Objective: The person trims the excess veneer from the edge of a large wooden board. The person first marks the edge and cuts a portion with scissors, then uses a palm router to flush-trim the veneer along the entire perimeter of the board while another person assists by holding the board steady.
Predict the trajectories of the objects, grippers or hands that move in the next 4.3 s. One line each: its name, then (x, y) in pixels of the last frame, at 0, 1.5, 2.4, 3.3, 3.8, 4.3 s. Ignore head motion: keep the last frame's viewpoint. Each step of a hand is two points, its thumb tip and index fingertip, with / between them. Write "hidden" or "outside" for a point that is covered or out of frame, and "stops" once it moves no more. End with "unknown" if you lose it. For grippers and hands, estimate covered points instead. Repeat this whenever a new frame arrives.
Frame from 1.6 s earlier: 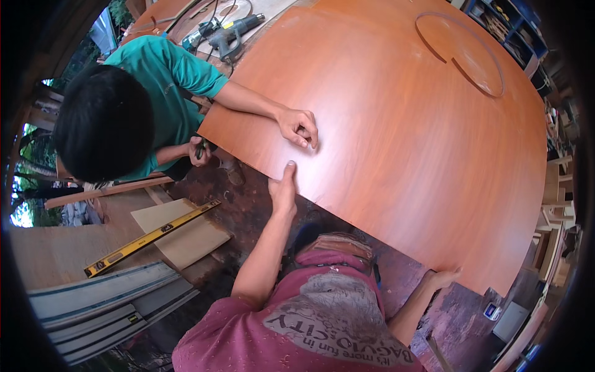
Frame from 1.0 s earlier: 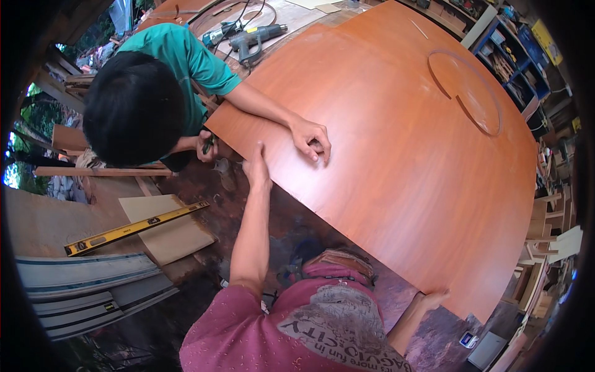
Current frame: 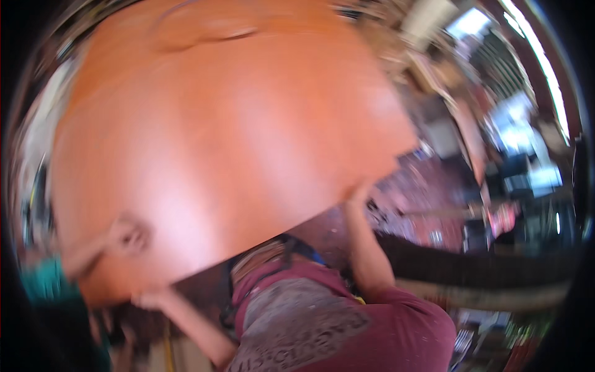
left hand: (139, 268)/(133, 260) (110, 285)/(113, 272) (121, 268)/(122, 265) (129, 270)/(126, 270) (122, 274)/(122, 271) (160, 290)/(161, 257)
right hand: (370, 174)/(360, 170) (400, 168)/(383, 168) (391, 157)/(383, 154) (380, 162)/(375, 164) stops

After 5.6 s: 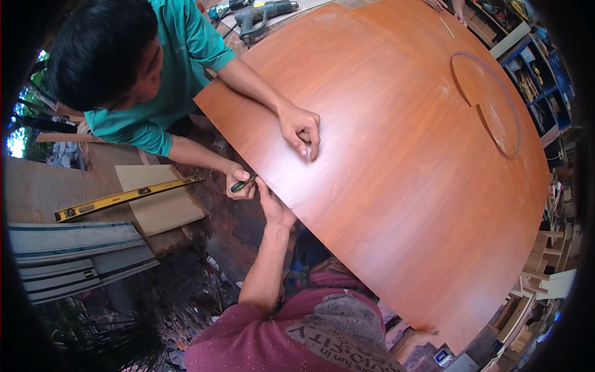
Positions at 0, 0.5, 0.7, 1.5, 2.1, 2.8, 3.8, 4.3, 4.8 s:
left hand: (256, 174)/(281, 158) (264, 184)/(281, 169) (267, 184)/(286, 171) (331, 210)/(329, 190) (349, 206)/(348, 197) (344, 208)/(346, 202) (364, 214)/(360, 199) (342, 209)/(347, 206) (350, 209)/(352, 205)
right hand: (440, 327)/(436, 323) (443, 320)/(438, 318) (443, 319)/(438, 317) (420, 319)/(430, 316) (300, 198)/(300, 147) (286, 186)/(288, 152) (310, 201)/(319, 161) (268, 160)/(258, 109) (235, 129)/(233, 87)

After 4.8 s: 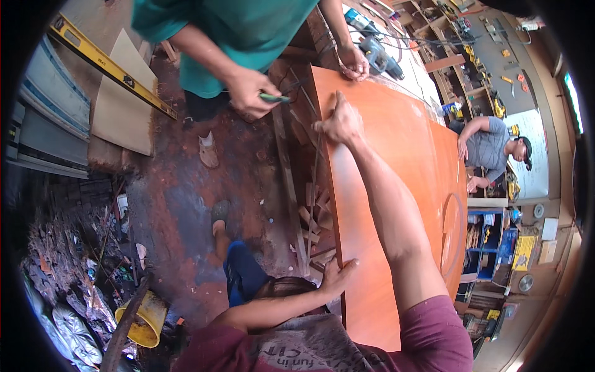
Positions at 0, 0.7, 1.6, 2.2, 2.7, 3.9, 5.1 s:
left hand: (356, 259)/(354, 255) (362, 269)/(357, 261) (338, 245)/(325, 226) (308, 72)/(294, 68) (310, 51)/(291, 45) (339, 99)/(319, 62) (361, 241)/(345, 191)
right hand: (316, 127)/(341, 93) (311, 89)/(321, 72) (326, 155)/(351, 112) (391, 187)/(405, 182) (390, 187)/(403, 181) (395, 188)/(405, 183) (402, 179)/(406, 173)

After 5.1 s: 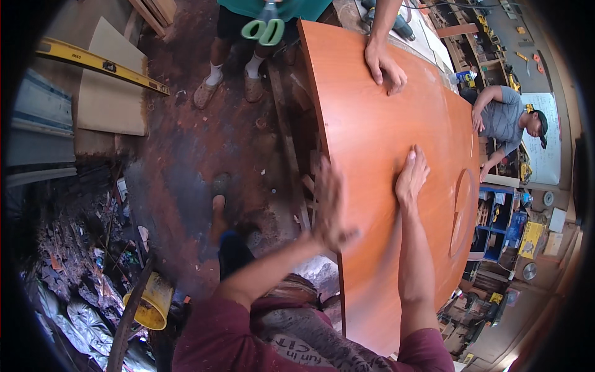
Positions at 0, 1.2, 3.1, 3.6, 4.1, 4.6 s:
left hand: (362, 230)/(343, 170) (364, 309)/(381, 276) (381, 288)/(399, 285) (385, 291)/(401, 287) (384, 286)/(400, 285) (380, 287)/(399, 285)
right hand: (411, 152)/(416, 145) (409, 148)/(415, 140) (347, 353)/(328, 348) (351, 355)/(332, 350) (356, 360)/(336, 358) (347, 371)/(338, 368)

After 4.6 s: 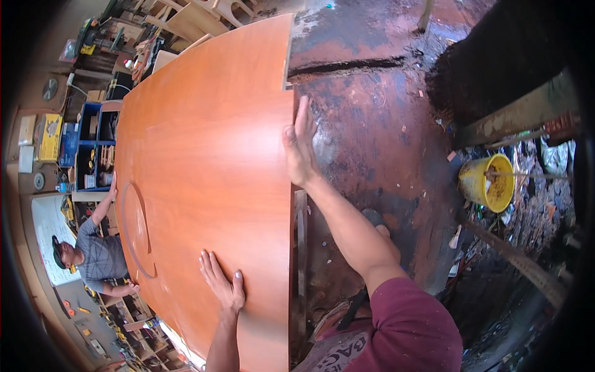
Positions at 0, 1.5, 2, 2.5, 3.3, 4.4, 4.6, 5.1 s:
left hand: (236, 269)/(210, 252) (292, 114)/(282, 84) (293, 106)/(287, 90) (275, 90)/(277, 76) (276, 85)/(276, 76) (302, 86)/(297, 77) (291, 81)/(274, 68) (285, 293)/(253, 285)
right hand: (289, 119)/(305, 90) (282, 178)/(291, 148) (292, 129)/(298, 110) (300, 117)/(314, 101) (304, 149)/(316, 128) (367, 132)/(363, 136) (370, 121)/(370, 117) (228, 193)/(216, 164)

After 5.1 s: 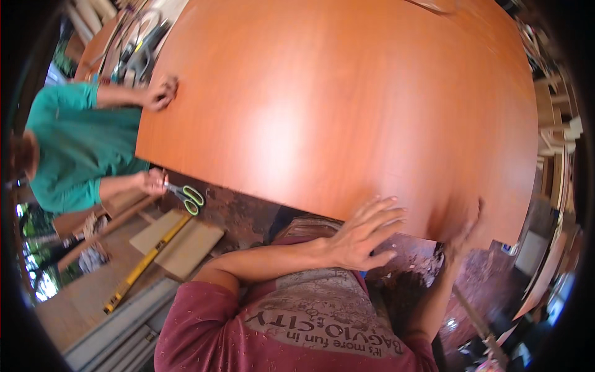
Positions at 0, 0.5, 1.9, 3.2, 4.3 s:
green and black scissors: (183, 194) (183, 194) (183, 194) (131, 102) (106, 171)
left hand: (393, 251)/(402, 218) (259, 204)/(248, 195) (142, 161)/(148, 147) (154, 155)/(156, 148) (161, 153)/(166, 145)
right hand: (469, 216)/(482, 199) (290, 98)/(293, 69) (285, 108)/(294, 75) (186, 89)/(179, 83) (119, 155)/(126, 142)

